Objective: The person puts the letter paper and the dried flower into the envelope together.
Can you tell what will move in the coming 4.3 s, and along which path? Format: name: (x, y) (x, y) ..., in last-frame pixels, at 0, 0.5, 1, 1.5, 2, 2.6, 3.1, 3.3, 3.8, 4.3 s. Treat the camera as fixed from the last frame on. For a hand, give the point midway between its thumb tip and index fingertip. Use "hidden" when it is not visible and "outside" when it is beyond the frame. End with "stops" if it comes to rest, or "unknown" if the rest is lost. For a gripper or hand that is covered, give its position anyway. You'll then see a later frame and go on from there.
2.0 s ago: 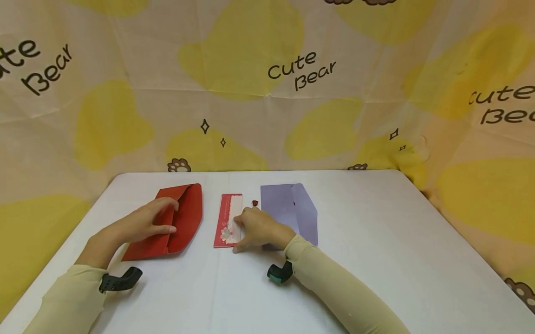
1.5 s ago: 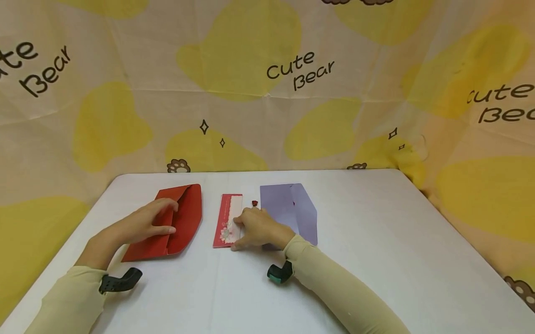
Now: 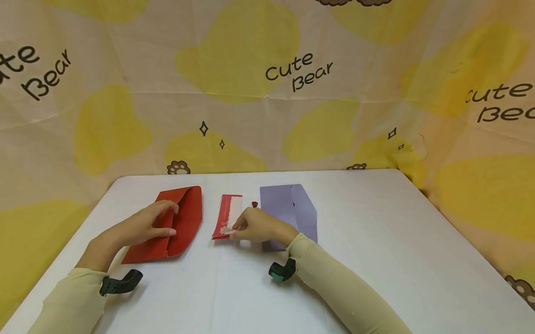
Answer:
pink and white floral letter paper: (228, 217) (229, 216) (228, 219) (221, 224) (221, 227) (223, 228) (221, 226) (220, 222) (210, 219) (204, 215)
right hand: (229, 236) (231, 228) (231, 224) (226, 232) (225, 229) (225, 228) (223, 225) (221, 223) (212, 220) (206, 216)

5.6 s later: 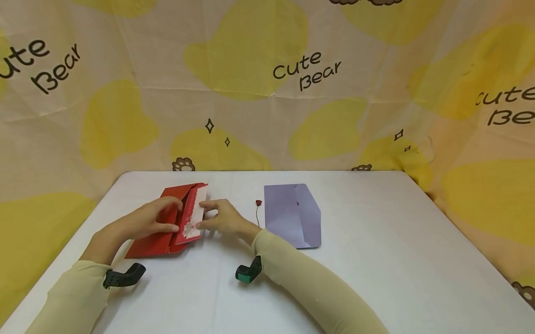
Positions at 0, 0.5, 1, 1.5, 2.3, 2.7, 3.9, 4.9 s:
pink and white floral letter paper: (193, 214) (190, 213) (187, 213) (184, 213) (182, 213) stops
right hand: (193, 215) (189, 216) (185, 214) (181, 214) (177, 213) (178, 209) (176, 218) (175, 215)

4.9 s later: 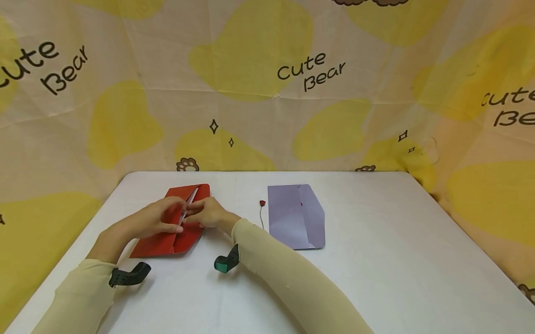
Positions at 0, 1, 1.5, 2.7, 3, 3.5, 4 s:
pink and white floral letter paper: (184, 213) (185, 210) (186, 208) (190, 202) stops
right hand: (180, 215) (182, 210) (185, 208) (203, 211) (208, 211) (216, 211) (220, 206)

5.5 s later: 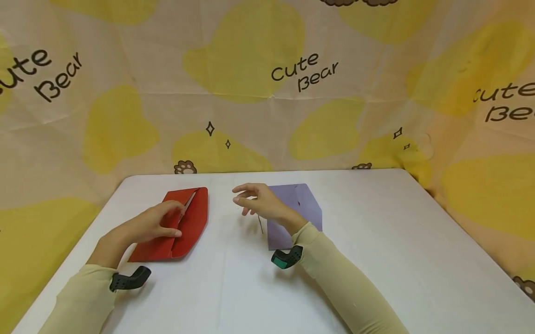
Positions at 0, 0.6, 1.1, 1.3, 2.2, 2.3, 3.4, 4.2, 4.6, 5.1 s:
dried red flower with thin stem: (260, 223) (260, 223) (260, 223) (260, 223) (260, 223) (260, 223) (259, 211) (258, 211) (258, 209) (253, 209)
right hand: (229, 197) (233, 194) (241, 194) (244, 194) (252, 204) (252, 206) (254, 216) stops

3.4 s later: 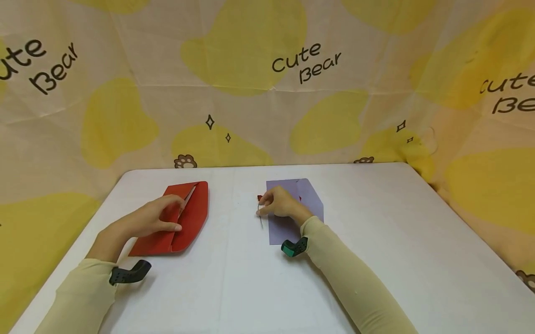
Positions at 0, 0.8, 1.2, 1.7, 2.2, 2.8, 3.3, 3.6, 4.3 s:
right hand: (255, 211) (255, 212) (257, 211) (259, 213) (261, 212) (260, 208) (256, 203) (253, 202) (252, 200)

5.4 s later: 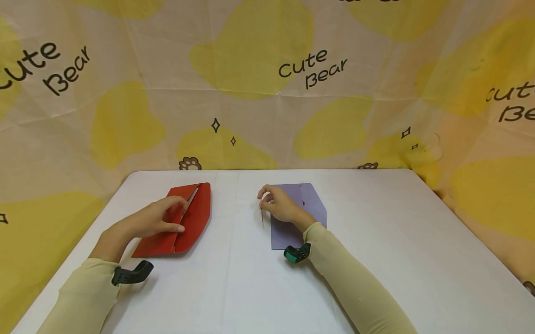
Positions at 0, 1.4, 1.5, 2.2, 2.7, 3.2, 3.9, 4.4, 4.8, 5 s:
dried red flower with thin stem: (262, 204) (248, 200) (246, 201) (233, 204) (220, 206) (213, 205) (204, 203) (195, 202) stops
right hand: (257, 203) (245, 203) (243, 204) (228, 209) (215, 211) (207, 210) (197, 209) (188, 209) stops

